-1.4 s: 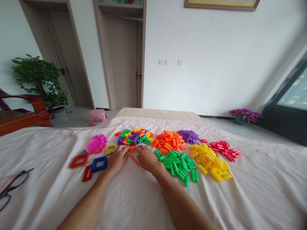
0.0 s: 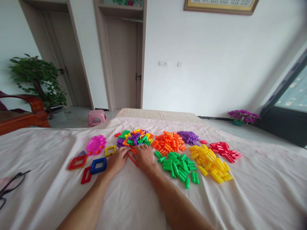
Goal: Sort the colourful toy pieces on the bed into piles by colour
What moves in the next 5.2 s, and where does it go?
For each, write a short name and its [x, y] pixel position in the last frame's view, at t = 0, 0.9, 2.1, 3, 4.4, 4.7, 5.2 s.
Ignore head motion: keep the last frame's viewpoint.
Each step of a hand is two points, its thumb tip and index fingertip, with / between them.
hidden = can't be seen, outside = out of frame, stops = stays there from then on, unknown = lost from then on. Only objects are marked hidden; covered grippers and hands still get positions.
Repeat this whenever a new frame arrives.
left hand: [126, 154]/[132, 149] [126, 154]/[130, 152] [140, 144]/[142, 143] [155, 150]/[155, 148] [148, 146]/[150, 146] [150, 149]/[152, 147] [144, 143]/[148, 141]
right hand: [135, 154]/[134, 149] [188, 135]/[188, 131] [209, 151]/[205, 148] [218, 149]/[208, 149] [191, 152]/[185, 148] [190, 152]/[181, 149] [191, 150]/[181, 146]

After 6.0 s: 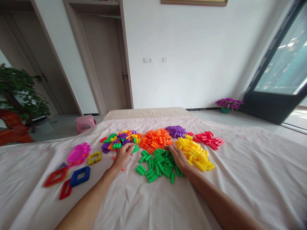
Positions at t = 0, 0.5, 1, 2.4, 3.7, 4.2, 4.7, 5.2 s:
bunch of orange blocks: hidden hidden hidden hidden [117, 148] [119, 147] [139, 139] hidden
left hand: [134, 146]/[135, 146] [119, 147]/[119, 144] [114, 144]/[114, 144] [109, 147]/[108, 146] [112, 150]/[113, 147] [115, 146]/[115, 144] [137, 136]/[137, 132] [136, 143]/[141, 135]
right hand: [170, 146]/[163, 147] [170, 146]/[163, 148] [169, 146]/[164, 149] [169, 147]/[163, 149] [168, 147]/[163, 150] [167, 148]/[163, 151] [167, 148]/[166, 154] [167, 150]/[165, 154]

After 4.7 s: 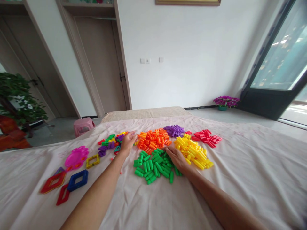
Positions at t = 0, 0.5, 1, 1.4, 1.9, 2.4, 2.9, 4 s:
left hand: [135, 137]/[135, 133] [134, 145]/[139, 137] [134, 146]/[138, 139] [117, 152]/[126, 148] [124, 144]/[126, 140] [128, 141]/[129, 140] [131, 140]/[132, 138] [118, 148]/[117, 149]

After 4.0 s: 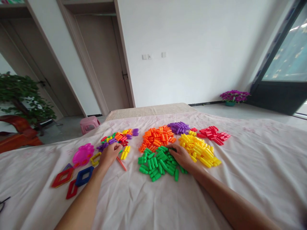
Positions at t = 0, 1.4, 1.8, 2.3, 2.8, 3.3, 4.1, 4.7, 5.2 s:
yellow three-tube block: [124, 155] [175, 151] [169, 168] [172, 170] [182, 138] hidden hidden hidden hidden
small yellow block: [128, 149] [128, 149] [128, 149] [128, 149] [128, 149] [128, 149] [166, 138] hidden hidden
left hand: [122, 146]/[122, 147] [143, 139]/[142, 138] [134, 144]/[134, 142] [172, 174]/[174, 169] [179, 141]/[179, 137] [131, 142]/[132, 141] [165, 140]/[162, 138] [124, 145]/[126, 143] [117, 145]/[117, 144]
right hand: [170, 151]/[165, 148] [172, 146]/[166, 148] [172, 144]/[166, 148] [172, 145]/[166, 149] [170, 146]/[167, 150] [170, 150]/[165, 149] stops

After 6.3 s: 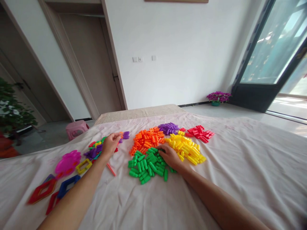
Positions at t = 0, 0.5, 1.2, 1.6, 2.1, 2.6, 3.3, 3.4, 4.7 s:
purple tube block: hidden [100, 147] [143, 132] hidden hidden hidden hidden hidden hidden
left hand: [122, 137]/[121, 135] [102, 149]/[102, 146] [142, 130]/[143, 132] [137, 136]/[136, 134] [100, 152]/[103, 149] [104, 152]/[104, 151] [108, 155]/[109, 154] [108, 157]/[108, 155] [107, 155]/[109, 150]

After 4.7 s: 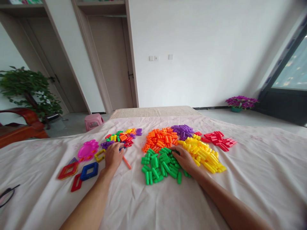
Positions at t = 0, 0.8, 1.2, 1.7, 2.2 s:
left hand: [122, 148]/[124, 145] [88, 150]/[91, 145] [76, 159]/[78, 159] [86, 155]/[90, 153] [87, 155]/[91, 154]
right hand: [173, 153]/[169, 150] [171, 150]/[167, 148] [149, 138]/[145, 137] [139, 134]/[137, 132] [141, 134]/[139, 130]

